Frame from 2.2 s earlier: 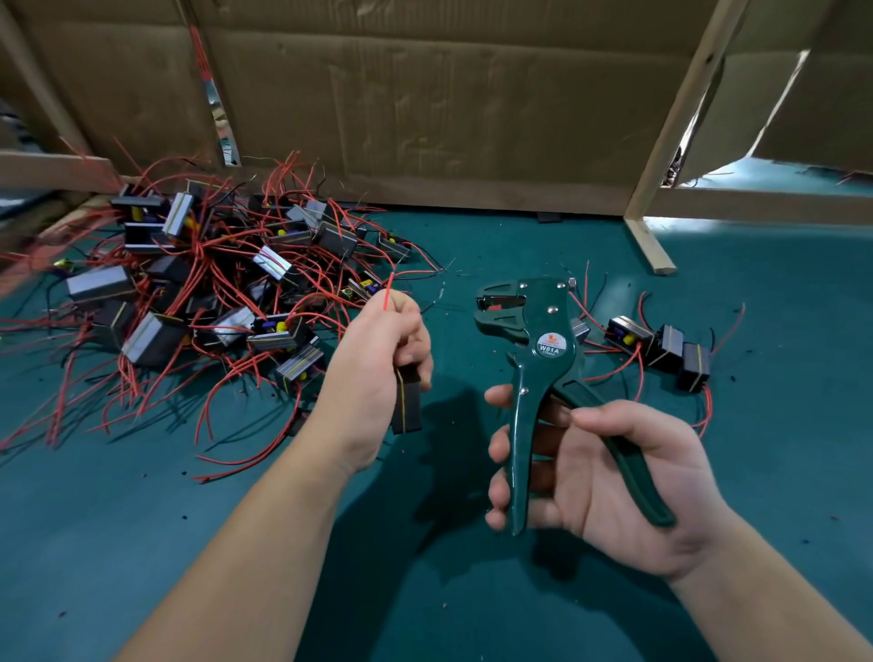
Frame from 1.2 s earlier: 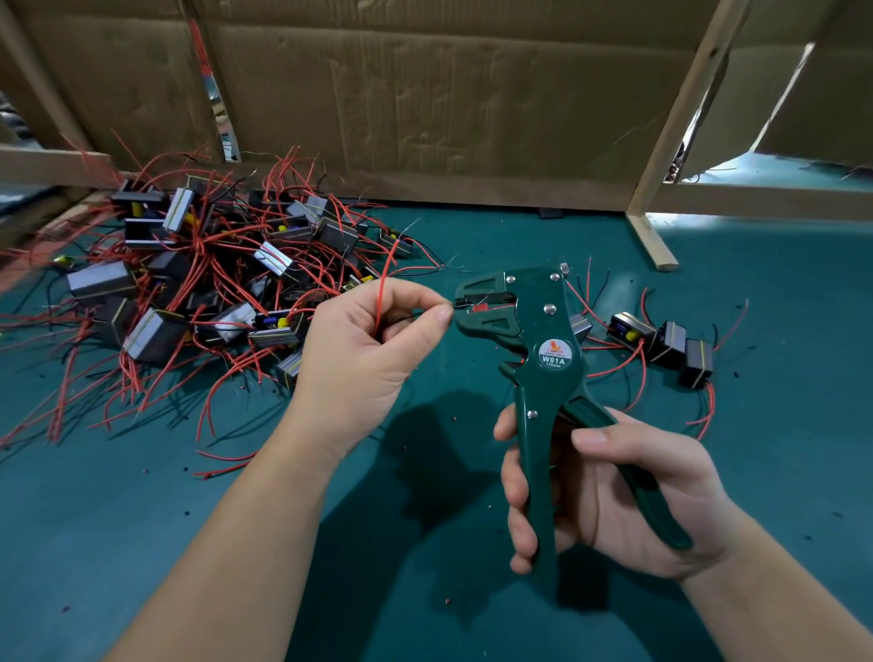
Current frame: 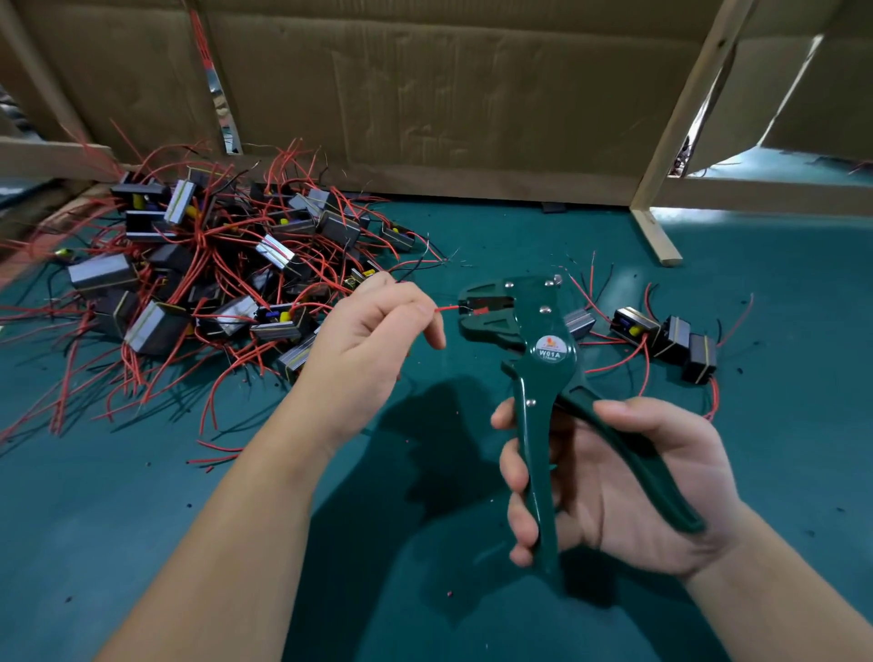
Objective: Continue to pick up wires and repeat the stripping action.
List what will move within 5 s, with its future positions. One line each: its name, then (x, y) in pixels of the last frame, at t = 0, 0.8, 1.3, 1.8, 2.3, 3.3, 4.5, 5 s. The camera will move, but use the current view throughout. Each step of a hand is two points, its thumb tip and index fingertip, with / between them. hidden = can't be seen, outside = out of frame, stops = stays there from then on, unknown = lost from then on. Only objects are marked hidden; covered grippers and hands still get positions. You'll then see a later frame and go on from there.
green wire stripper: (547, 366) (544, 377) (542, 378) (545, 383) (556, 369) (652, 325) (539, 336) (599, 293)
black module with red wires: hidden hidden hidden (393, 392) (411, 376) hidden (455, 389) (455, 389)
black module with red wires: (297, 356) (297, 356) (297, 356) (297, 356) (297, 356) (297, 356) (379, 310) (359, 320)
left hand: (422, 302)/(445, 347) (424, 320)/(426, 364) (422, 322)/(420, 363) (425, 329)/(417, 370) (427, 318)/(442, 355) (388, 350)/(390, 307) (378, 308)/(371, 269) (363, 312)/(370, 292)
right hand: (573, 409)/(479, 422) (552, 431)/(477, 442) (557, 431)/(482, 447) (556, 434)/(481, 454) (543, 396)/(514, 437) (587, 381)/(599, 366) (532, 404)/(483, 352) (597, 352)/(564, 287)

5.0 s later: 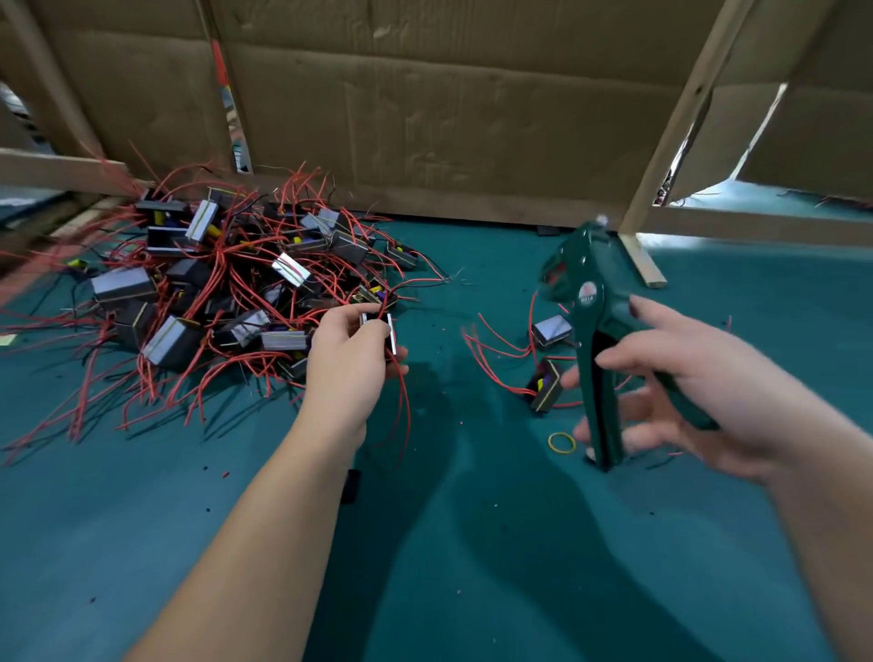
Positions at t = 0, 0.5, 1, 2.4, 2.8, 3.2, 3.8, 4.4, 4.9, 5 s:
green wire stripper: (595, 314) (538, 340) (546, 358) (649, 328) (628, 325) (585, 321) (602, 288) (583, 335) (548, 355) (568, 354)
black module with red wires: (544, 386) (544, 386) (544, 386) (544, 386) (529, 487) hidden hidden (643, 403) stops
black module with red wires: (379, 334) (415, 343) (413, 346) (431, 362) (373, 334) (384, 334) (399, 334) (439, 352) (437, 368) (416, 361)
left hand: (373, 327)/(380, 308) (466, 342)/(450, 324) (464, 329)/(457, 339) (501, 350)/(498, 357) (418, 299)/(420, 315) (402, 297)/(393, 318) (416, 305)/(430, 307) (482, 337)/(468, 354) (445, 307)/(450, 322) (430, 300)/(434, 314)
right hand: (593, 367)/(562, 308) (567, 447)/(527, 303) (571, 435)/(529, 320) (677, 430)/(644, 419) (591, 446)/(582, 406) (562, 381)/(554, 367) (568, 334)/(577, 315) (544, 423)/(506, 345) (524, 448)/(474, 383) (562, 443)/(487, 379)

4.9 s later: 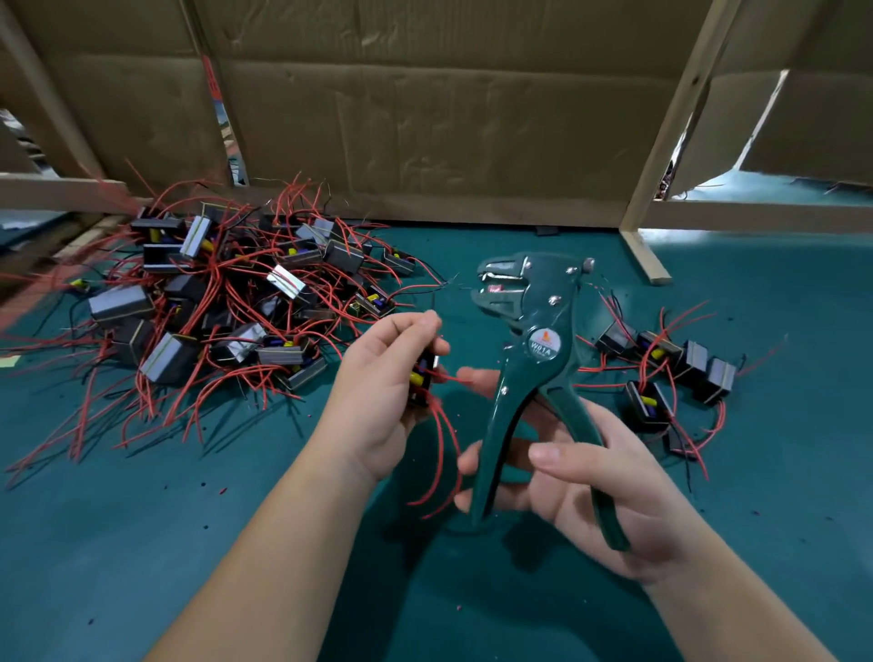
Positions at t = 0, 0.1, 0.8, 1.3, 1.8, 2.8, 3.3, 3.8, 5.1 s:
green wire stripper: (539, 360) (558, 359) (533, 389) (539, 386) (530, 395) (521, 400) (526, 401) (539, 391) (565, 360)
black module with red wires: (421, 378) (401, 372) (387, 351) (411, 375) (383, 352) (387, 359) (383, 356) (403, 358) hidden
left hand: (436, 314)/(441, 329) (421, 306)/(424, 321) (444, 336)/(450, 336) (453, 372)/(448, 372) (437, 340)/(415, 345) (433, 348)/(434, 351) (437, 341)/(439, 346) (454, 328)/(453, 313) (306, 321)/(315, 311)
right hand: (515, 457)/(465, 391) (551, 452)/(478, 386) (540, 451)/(472, 449) (517, 417)/(499, 451) (542, 438)/(476, 431) (528, 459)/(467, 465) (531, 445)/(472, 466) (526, 411)/(504, 452) (535, 419)/(523, 379)

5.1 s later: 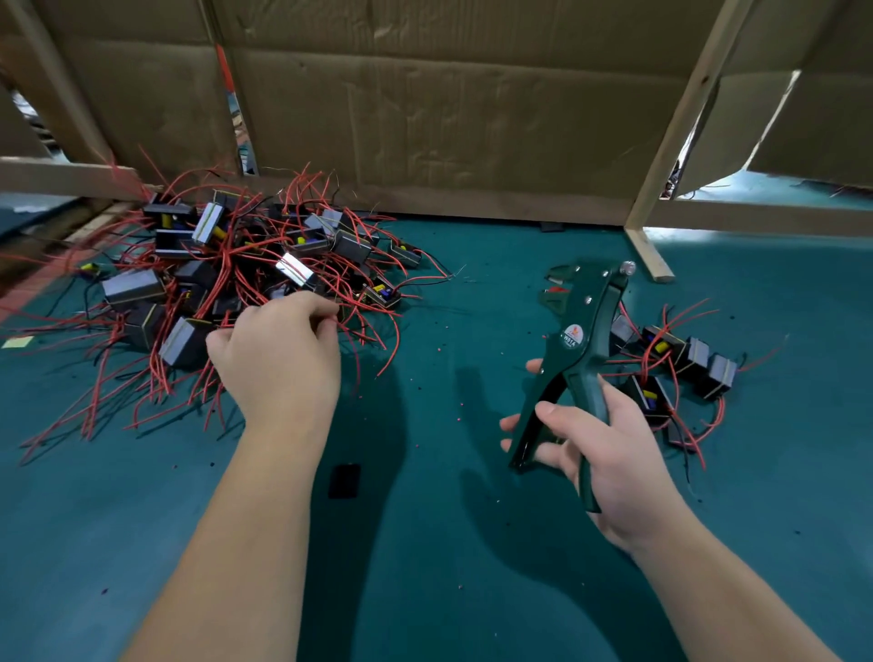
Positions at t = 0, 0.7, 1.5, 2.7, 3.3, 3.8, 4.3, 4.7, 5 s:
green wire stripper: (572, 352) (607, 333) (559, 356) (561, 354) (537, 374) (548, 378) (553, 369) (545, 374) (545, 379)
black module with red wires: hidden (531, 345) (430, 387) (441, 404) (430, 385) (436, 387) (442, 388) (427, 375) hidden
left hand: (316, 309)/(325, 299) (508, 372)/(526, 359) (426, 300)/(440, 314) (450, 331)/(451, 339) (455, 313)/(458, 324) (456, 309)/(462, 319) (450, 313)/(469, 346) (451, 318)/(459, 331) (450, 322)/(458, 337)
right hand: (541, 409)/(528, 370) (618, 382)/(531, 331) (529, 432)/(487, 376) (583, 413)/(489, 376) (555, 435)/(468, 412) (546, 433)/(487, 432) (545, 382)/(503, 416) (569, 417)/(483, 416) (555, 424)/(487, 432)

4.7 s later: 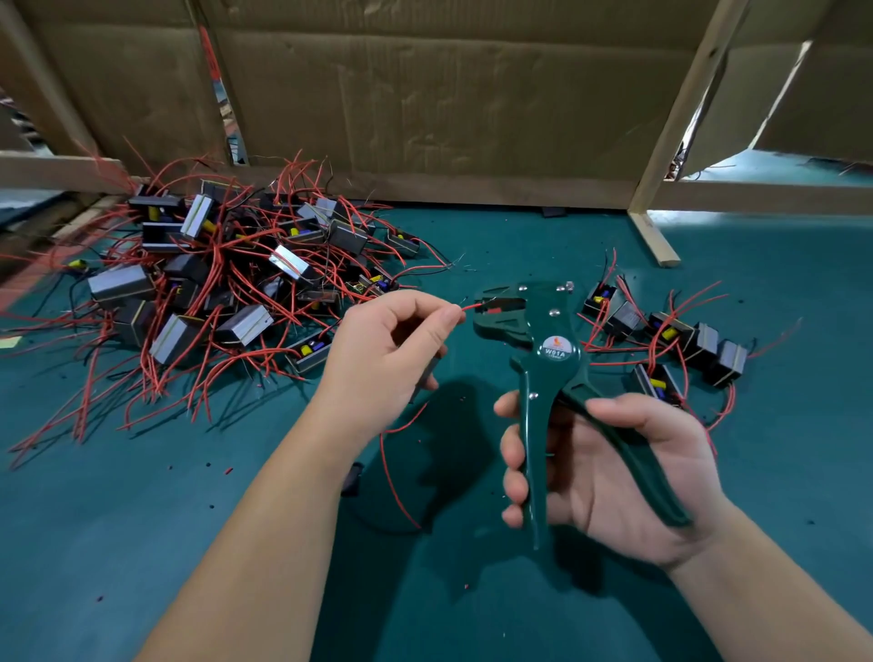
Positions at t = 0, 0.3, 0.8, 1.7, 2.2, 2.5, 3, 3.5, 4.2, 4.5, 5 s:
green wire stripper: (552, 366) (552, 372) (556, 372) (507, 385) (633, 337) (600, 344) (590, 335) (587, 331) (577, 331) (613, 320) (584, 335)
black module with red wires: (428, 369) hidden hidden (455, 367) (549, 307) stops
black module with red wires: (312, 351) (312, 351) (312, 351) (312, 351) (320, 345) (324, 342) (331, 337) (446, 351) (472, 421) (447, 397) (434, 415)
left hand: (451, 309)/(460, 322) (451, 313)/(460, 328) (450, 311)/(461, 326) (438, 309)/(444, 294) (324, 374)/(319, 306) (339, 351)/(323, 313) (339, 335)/(299, 301) (463, 358)/(468, 323) (505, 368)/(481, 337) (461, 324)/(484, 314) (476, 330)/(483, 343)
right hand: (578, 412)/(487, 411) (564, 419)/(491, 428) (565, 412)/(495, 432) (526, 460)/(444, 433) (568, 377)/(577, 352) (535, 406)/(541, 363) (567, 353)/(548, 344) (595, 370)/(518, 327) (595, 388)/(496, 334) (625, 383)/(533, 313) (595, 403)/(498, 346)

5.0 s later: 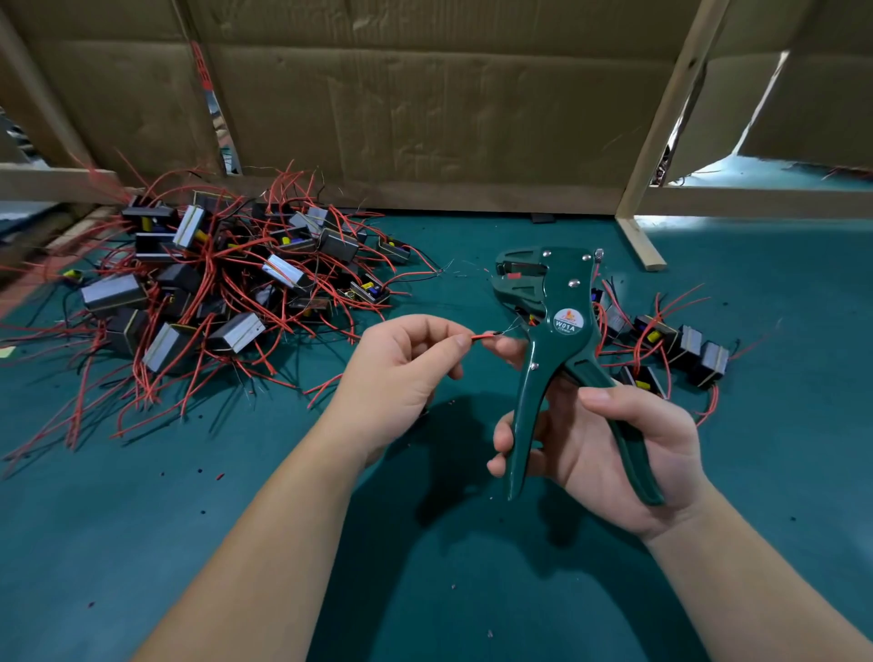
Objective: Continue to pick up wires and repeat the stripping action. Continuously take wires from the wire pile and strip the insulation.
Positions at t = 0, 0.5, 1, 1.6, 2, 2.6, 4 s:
green wire stripper: (562, 337) (548, 345) (557, 337) (586, 327) (522, 370) (532, 372) (526, 387)
black module with red wires: (418, 417) (403, 436) (402, 420) (401, 402) (390, 388) (397, 392) hidden
left hand: (462, 334)/(469, 346) (470, 353)/(474, 370) (457, 328)/(456, 329) (445, 321)/(446, 324) (426, 303)/(433, 303) (439, 312)/(443, 313) (436, 298)/(441, 316)
right hand: (571, 403)/(482, 350) (557, 404)/(477, 358) (565, 399)/(483, 350) (588, 391)/(513, 326) (534, 423)/(449, 393) (531, 416)/(466, 407) (538, 382)/(449, 409)

